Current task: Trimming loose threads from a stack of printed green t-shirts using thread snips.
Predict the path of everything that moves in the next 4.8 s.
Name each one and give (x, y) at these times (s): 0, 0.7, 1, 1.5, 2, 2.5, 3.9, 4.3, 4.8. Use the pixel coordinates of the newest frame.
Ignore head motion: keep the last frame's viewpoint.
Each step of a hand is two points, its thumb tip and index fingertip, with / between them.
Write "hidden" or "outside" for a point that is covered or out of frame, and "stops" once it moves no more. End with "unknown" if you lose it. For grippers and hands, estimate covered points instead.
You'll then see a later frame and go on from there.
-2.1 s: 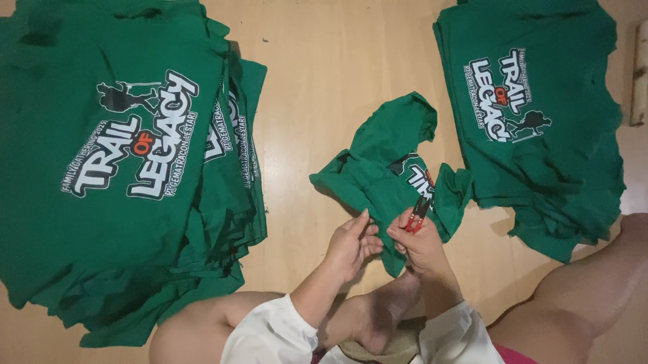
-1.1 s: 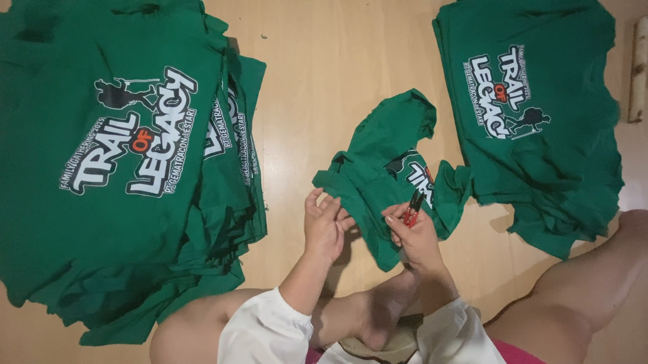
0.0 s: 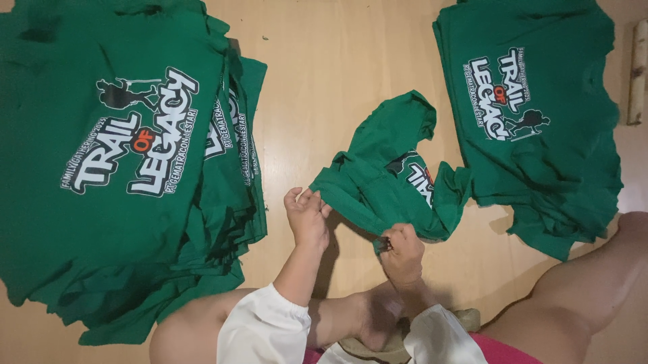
green printed t-shirt: (391, 177) (390, 179) (387, 176) (396, 185) (403, 188) (403, 186) (362, 165) (368, 169) (367, 173)
red and black thread snips: (387, 244) (397, 231) (437, 217) (501, 196) (561, 177) (548, 171) (399, 145) (387, 193) (389, 197)
left hand: (315, 195)/(299, 191) (318, 194)/(310, 184) (333, 188)/(315, 176) (305, 187)/(307, 187) (318, 199)/(322, 206) (324, 204)/(317, 217) (354, 198)/(354, 198) (347, 195)/(346, 196) (315, 184)/(291, 165)
right hand: (387, 233)/(385, 240) (381, 220)/(384, 224) (374, 177)/(387, 180) (506, 173)/(509, 165) (540, 178)/(546, 173) (518, 171)/(525, 159) (390, 153)/(376, 139) (369, 200)/(376, 186) (371, 199)/(372, 200)

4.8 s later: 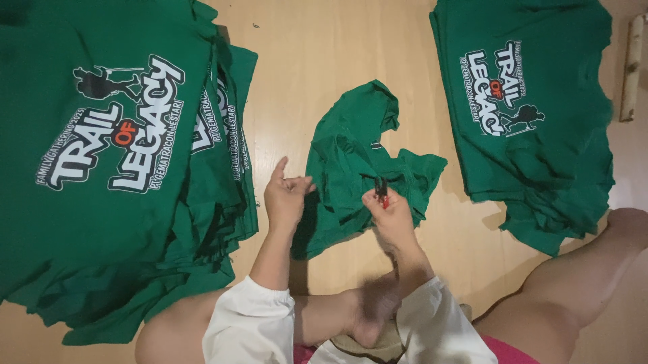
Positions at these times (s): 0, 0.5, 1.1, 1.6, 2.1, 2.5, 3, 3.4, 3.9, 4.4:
green printed t-shirt: (360, 169) (363, 170) (386, 170) (375, 169) (382, 149) (375, 158) (376, 169) (377, 168) (381, 171) (384, 163)
red and black thread snips: (383, 194) (392, 210) (491, 131) (370, 126) (358, 179) (379, 191) (386, 205) (388, 208) (396, 215) (379, 237)
left hand: (307, 180)/(283, 161) (327, 191)/(320, 187) (325, 192)/(324, 195) (330, 188)/(325, 180) (319, 188)/(315, 183) (341, 184)/(342, 193) (336, 203)/(338, 211) (334, 207)/(337, 214) (343, 210)/(339, 210) (351, 208)/(349, 211)
right hand: (364, 195)/(366, 197) (372, 206)/(385, 200) (481, 133)/(484, 125) (359, 128)/(353, 118) (348, 175)/(356, 178) (363, 190)/(372, 202) (366, 203)/(373, 209) (369, 208)/(376, 211) (379, 212)/(382, 203) (362, 237)/(367, 233)

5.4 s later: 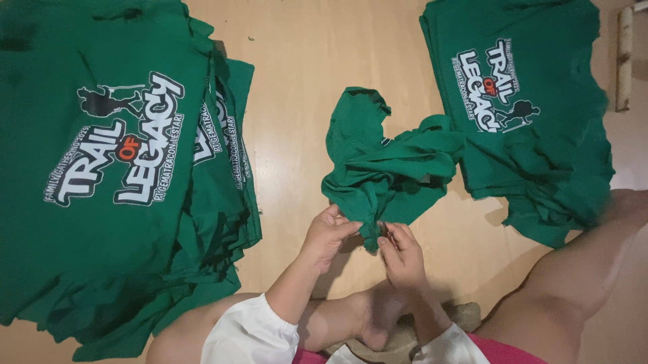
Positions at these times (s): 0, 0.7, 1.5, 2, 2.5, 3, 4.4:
left hand: (356, 229)/(350, 215) (358, 229)/(355, 215) (370, 225)/(351, 215) (369, 229)/(358, 215) (361, 232)/(356, 209) (362, 231)/(356, 215) (370, 274)/(361, 266)
right hand: (383, 236)/(380, 226) (375, 241)/(379, 235) (374, 236)/(378, 232) (373, 236)/(375, 234) (371, 236)/(375, 233) (377, 236)/(378, 233) (415, 189)/(401, 181)

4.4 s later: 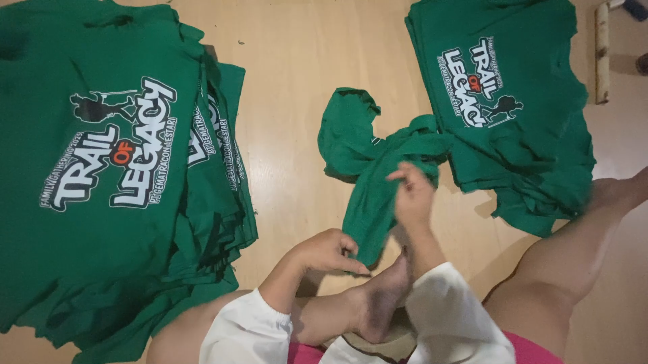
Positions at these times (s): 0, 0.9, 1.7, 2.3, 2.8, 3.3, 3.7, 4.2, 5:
green printed t-shirt: (377, 170) (362, 182) (367, 212) (358, 206) (363, 204) (348, 198) (348, 201) (355, 202) (360, 204)
red and black thread snips: hidden (419, 204) (451, 174) (443, 171) (423, 187) (374, 192) (382, 195) (391, 221) (425, 190)
left hand: (363, 269)/(355, 261) (330, 203)/(333, 207) (327, 206)/(326, 217) (301, 200)/(299, 209) (339, 205)/(338, 185) (347, 209)/(349, 216) (343, 214)/(343, 217) (334, 205)/(330, 209) (333, 216)/(334, 220)
right hand: (404, 184)/(391, 177) (411, 201)/(409, 185) (435, 179)/(435, 186) (428, 174)/(426, 181) (405, 181)/(404, 191) (359, 194)/(361, 203) (367, 201)/(371, 207) (377, 232)/(385, 231) (405, 191)/(425, 179)

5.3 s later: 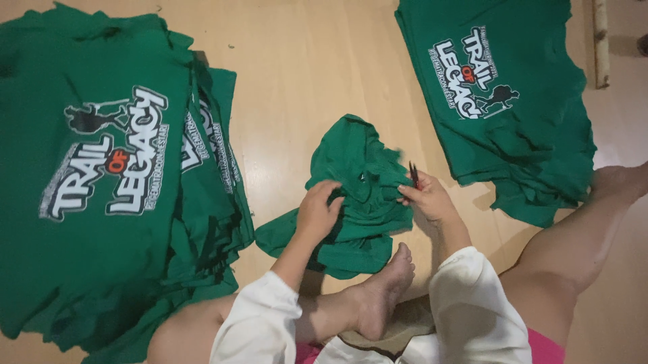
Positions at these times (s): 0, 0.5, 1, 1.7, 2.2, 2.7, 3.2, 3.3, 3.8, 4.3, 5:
green printed t-shirt: (354, 197) (348, 189) (328, 180) (326, 178) (322, 180) (308, 188) (311, 190) (310, 189) (310, 189) (304, 186) (297, 191)
red and black thread snips: (415, 179) (438, 132) (418, 176) (390, 194) (388, 195) (371, 215) (356, 226) (353, 228) (369, 218) (356, 229) (355, 231)
left hand: (341, 197)/(341, 185) (302, 154)/(296, 152) (320, 233)/(318, 236) (322, 227)/(310, 227) (340, 211)/(326, 183) (338, 207)/(326, 226) (326, 198)/(330, 216) (320, 196)/(322, 213) (311, 197)/(313, 206) (289, 189)/(291, 195) (305, 195)/(302, 206)
right hand: (397, 188)/(402, 183) (424, 142)/(422, 135) (400, 185)/(402, 183) (381, 192)/(384, 195) (369, 189)/(369, 189) (370, 189)/(367, 189) (361, 208)/(361, 209) (356, 212)/(358, 214) (363, 212)/(359, 198) (346, 216)/(354, 224) (300, 191)/(312, 184)

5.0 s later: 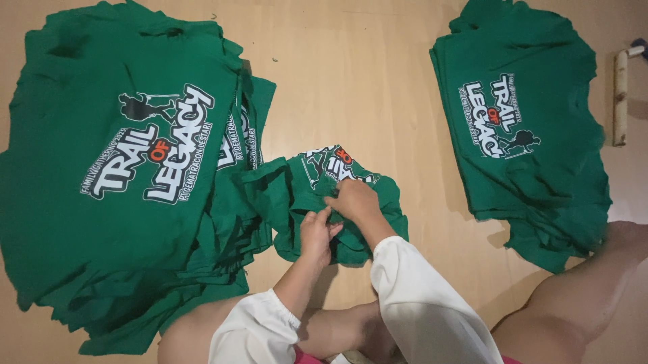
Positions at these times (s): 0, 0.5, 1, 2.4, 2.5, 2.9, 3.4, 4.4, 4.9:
red and black thread snips: (374, 248) (372, 249) (404, 239) (389, 227) (387, 227) (393, 227) (395, 224) (396, 212) (381, 228)
left hand: (328, 206)/(323, 216) (321, 198)/(317, 209) (348, 204)/(341, 218) (365, 222)/(350, 220) (365, 224)/(351, 223) (369, 226)/(354, 225) (360, 217)/(343, 217) (360, 209)/(340, 214) (360, 210)/(339, 210)
right hand: (327, 201)/(337, 196) (374, 223)/(368, 232) (398, 232)/(397, 221) (376, 221)/(379, 220) (375, 222)/(378, 219) (377, 224)/(380, 221) (382, 222)/(381, 213) (395, 214)/(390, 205) (382, 231)/(385, 232)

